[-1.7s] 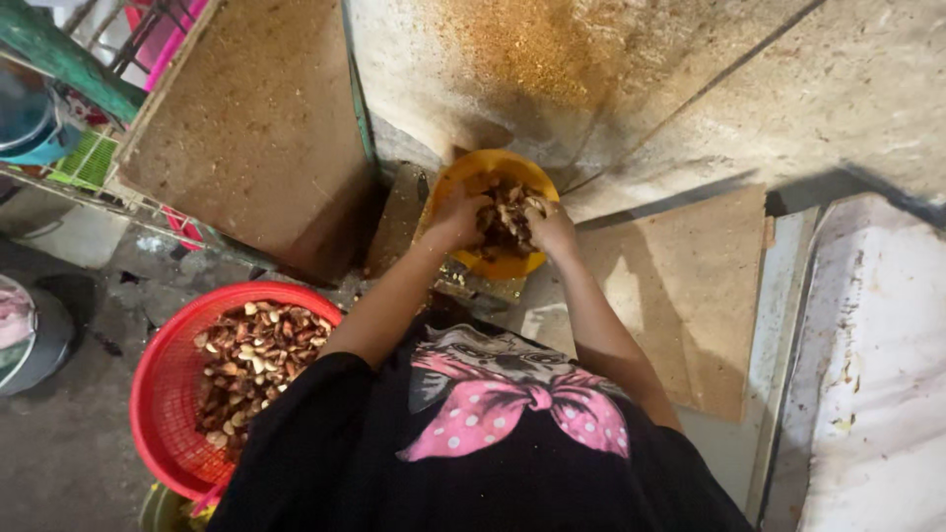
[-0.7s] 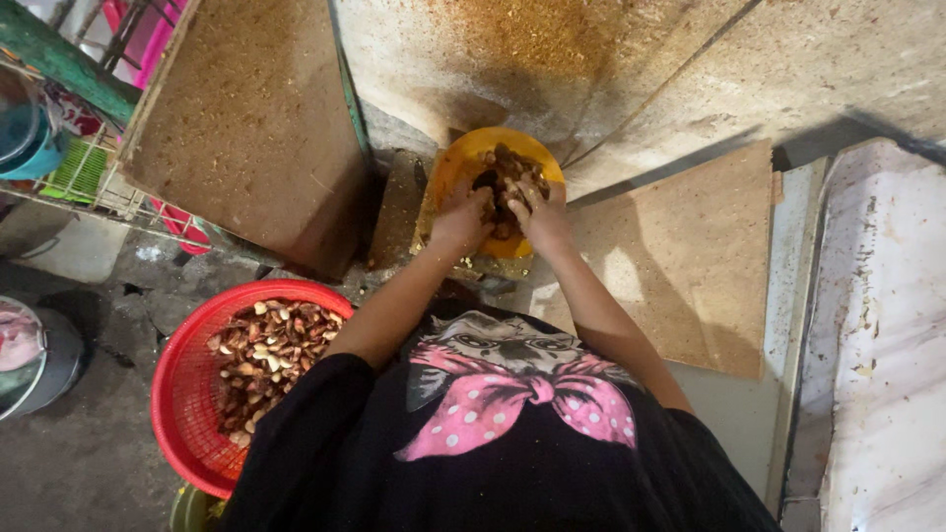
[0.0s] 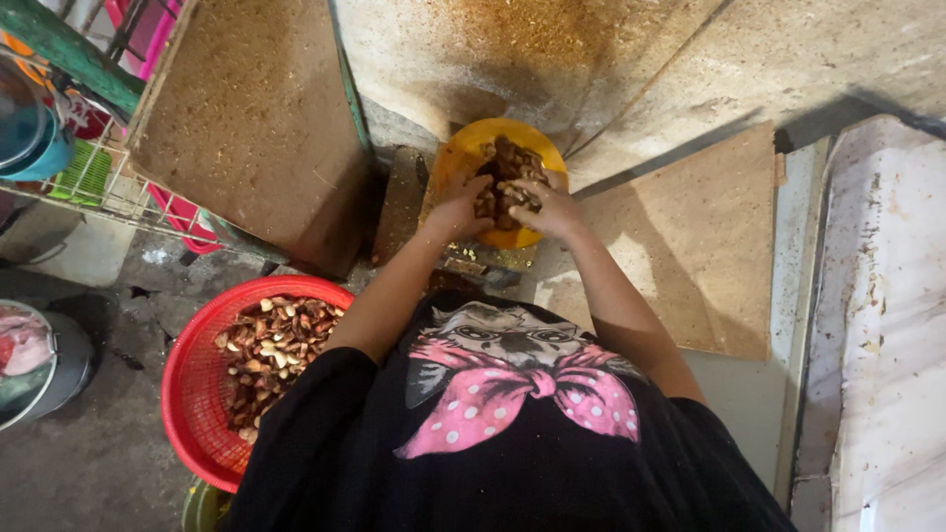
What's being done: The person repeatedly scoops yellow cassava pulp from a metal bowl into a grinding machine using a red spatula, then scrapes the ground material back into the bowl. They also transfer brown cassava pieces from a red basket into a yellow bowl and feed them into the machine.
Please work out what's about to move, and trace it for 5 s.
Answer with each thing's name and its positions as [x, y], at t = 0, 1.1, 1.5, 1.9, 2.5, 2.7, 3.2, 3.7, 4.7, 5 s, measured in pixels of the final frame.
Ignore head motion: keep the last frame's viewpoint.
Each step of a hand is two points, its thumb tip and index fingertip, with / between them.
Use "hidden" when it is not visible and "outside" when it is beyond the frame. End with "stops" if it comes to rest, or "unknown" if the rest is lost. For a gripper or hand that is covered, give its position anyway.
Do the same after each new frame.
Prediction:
pile of brown cassava pieces: [507, 180] [503, 179] [505, 178] [505, 178] [506, 176] [505, 175] [502, 175] [502, 169] [506, 158] [507, 158]
left hand: [488, 225]/[486, 178] [482, 209]/[465, 165] [481, 214]/[473, 181] [477, 215]/[460, 172] [481, 203]/[465, 174] [485, 211]/[468, 171] [481, 224]/[470, 177] [478, 196]/[468, 189] [489, 250]/[496, 201] [483, 237]/[489, 196]
right hand: [510, 215]/[518, 183] [513, 226]/[508, 179] [513, 219]/[508, 180] [515, 214]/[511, 177] [516, 214]/[516, 173] [514, 214]/[514, 172] [519, 220]/[513, 172] [512, 216]/[511, 170] [507, 203]/[516, 160] [512, 205]/[515, 162]

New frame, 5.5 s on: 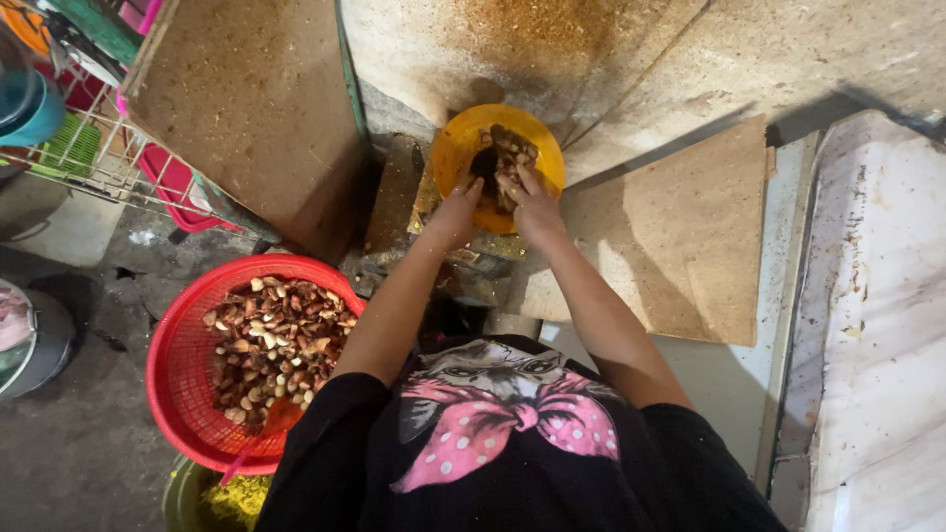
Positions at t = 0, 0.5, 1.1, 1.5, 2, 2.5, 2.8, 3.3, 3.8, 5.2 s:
pile of brown cassava pieces: [508, 166] [506, 165] [505, 159] [505, 154] [502, 159] [507, 152] [513, 140] [505, 137] [506, 165] hidden
left hand: [472, 227]/[480, 172] [472, 228]/[487, 176] [476, 225]/[483, 178] [477, 228]/[481, 172] [497, 230]/[487, 186] [493, 234]/[467, 169] [487, 230]/[484, 184] [475, 229]/[497, 208] [482, 216]/[494, 204] [220, 387]/[189, 382]
right hand: [522, 209]/[499, 176] [513, 215]/[503, 173] [506, 212]/[513, 175] [499, 205]/[498, 165] [506, 204]/[506, 167] [511, 183]/[516, 157] [524, 175]/[528, 157] [499, 152]/[512, 120] [514, 189]/[505, 160] [456, 159]/[452, 142]

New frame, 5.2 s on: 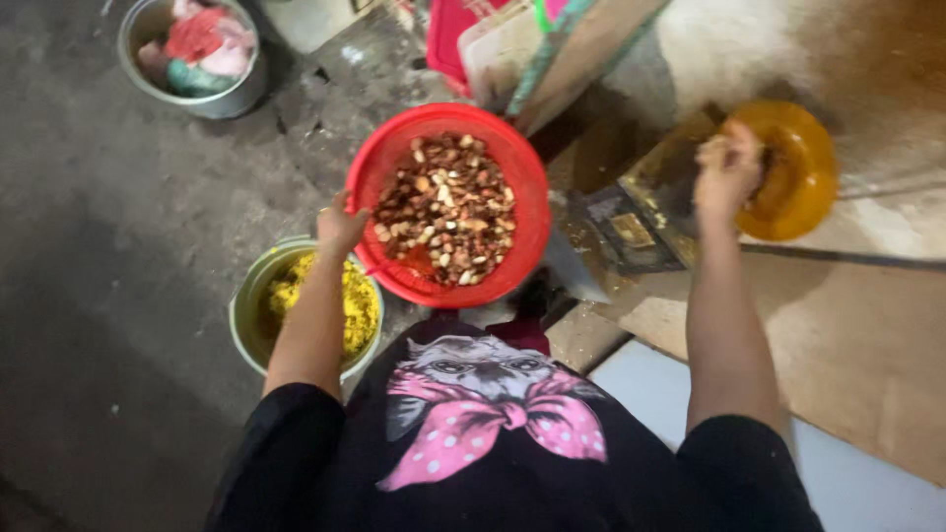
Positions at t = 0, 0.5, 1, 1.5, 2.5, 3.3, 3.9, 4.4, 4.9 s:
handful of brown cassava pieces: hidden [422, 180] [435, 156] [452, 153] [653, 99] [886, 130] [871, 144] [865, 141] [860, 157]
left hand: [366, 211]/[346, 191] [392, 158]/[377, 147] [423, 135]/[411, 140] [429, 131]/[445, 130] [626, 74]/[647, 82] [894, 94]/[898, 102] [879, 112]/[870, 114] [856, 152]/[853, 141] [848, 157]/[849, 144]
right hand: [713, 142]/[723, 124] [451, 166]/[470, 168] [447, 134]/[462, 150] [457, 129]/[459, 136] [690, 85]/[655, 100] [921, 134]/[893, 128] [909, 140]/[919, 127] [881, 157]/[908, 130] [824, 204]/[895, 142]

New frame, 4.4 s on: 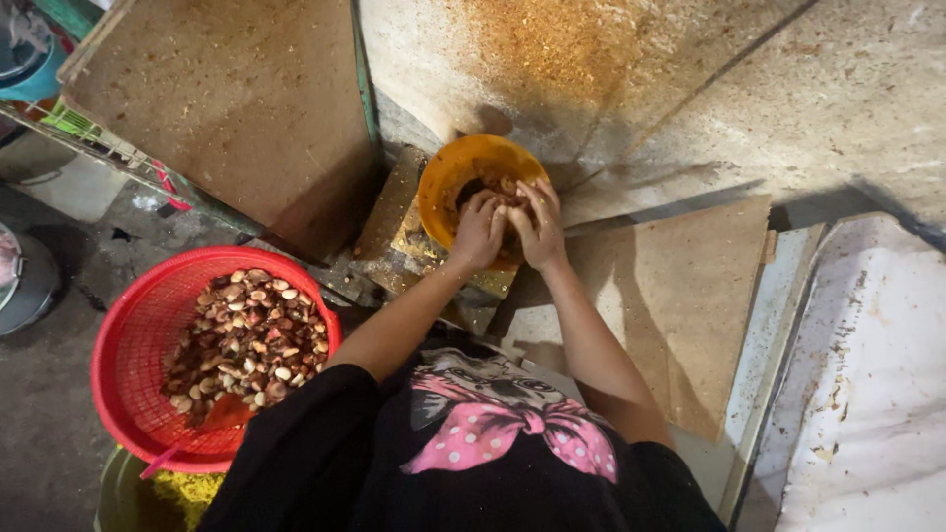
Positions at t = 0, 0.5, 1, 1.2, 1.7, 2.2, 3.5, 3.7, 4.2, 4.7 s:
left hand: [501, 209]/[501, 199] [496, 216]/[498, 203] [489, 241]/[470, 203] [495, 261]/[479, 202] [488, 227]/[473, 186] [470, 240]/[471, 198] [467, 238]/[470, 197] [468, 235]/[470, 193] [468, 237]/[461, 193] [454, 242]/[451, 190]
right hand: [515, 210]/[522, 184] [508, 250]/[514, 198] [505, 246]/[510, 204] [504, 244]/[512, 210] [500, 257]/[506, 208] [496, 240]/[505, 208] [495, 238]/[505, 207] [495, 236]/[505, 203] [494, 232]/[501, 204] [496, 257]/[505, 211]

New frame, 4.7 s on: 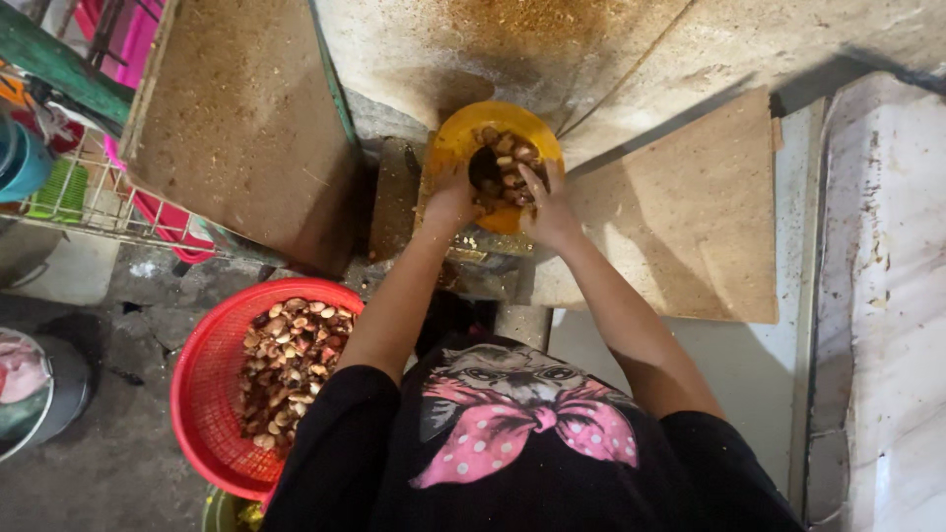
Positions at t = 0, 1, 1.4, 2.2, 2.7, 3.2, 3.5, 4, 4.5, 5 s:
handful of brown cassava pieces: [508, 167] [505, 161] [504, 160] [500, 159] [507, 160] [514, 151] [511, 143] [508, 140] [496, 156] hidden
left hand: [481, 211]/[464, 161] [486, 209]/[475, 165] [482, 205]/[483, 166] [482, 207]/[473, 167] [484, 204]/[475, 171] [481, 191]/[473, 171] [492, 222]/[479, 177] [489, 225]/[492, 196] [498, 215]/[501, 185] [491, 211]/[501, 192]
right hand: [526, 214]/[524, 166] [513, 213]/[505, 174] [506, 220]/[495, 194] [512, 222]/[496, 172] [508, 195]/[509, 168] [509, 206]/[511, 178] [522, 165]/[524, 155] [518, 135]/[520, 132] [516, 155]/[501, 130] [502, 174]/[482, 160]

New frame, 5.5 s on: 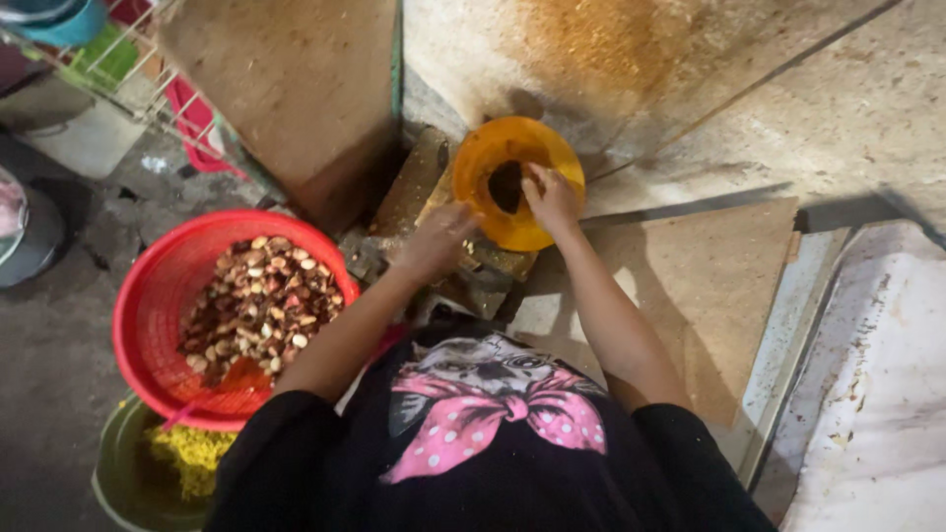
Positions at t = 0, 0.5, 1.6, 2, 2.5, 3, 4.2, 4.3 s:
orange-red plastic spatula: [234, 383] [254, 374] [409, 284] [510, 293] [525, 182] [526, 170] [513, 161] [512, 158]
left hand: [462, 245]/[473, 215] [257, 368]/[244, 347] [432, 281]/[425, 222] [477, 253]/[477, 208] [494, 224]/[500, 208] [487, 235]/[488, 214] [493, 225]/[502, 207] [496, 221]/[506, 203]
right hand: [527, 181]/[531, 164] [556, 199]/[557, 189] [429, 288]/[424, 270] [506, 298]/[511, 281] [534, 212]/[548, 181] [544, 171]/[545, 179] [522, 175]/[528, 165] [520, 183]/[523, 184]

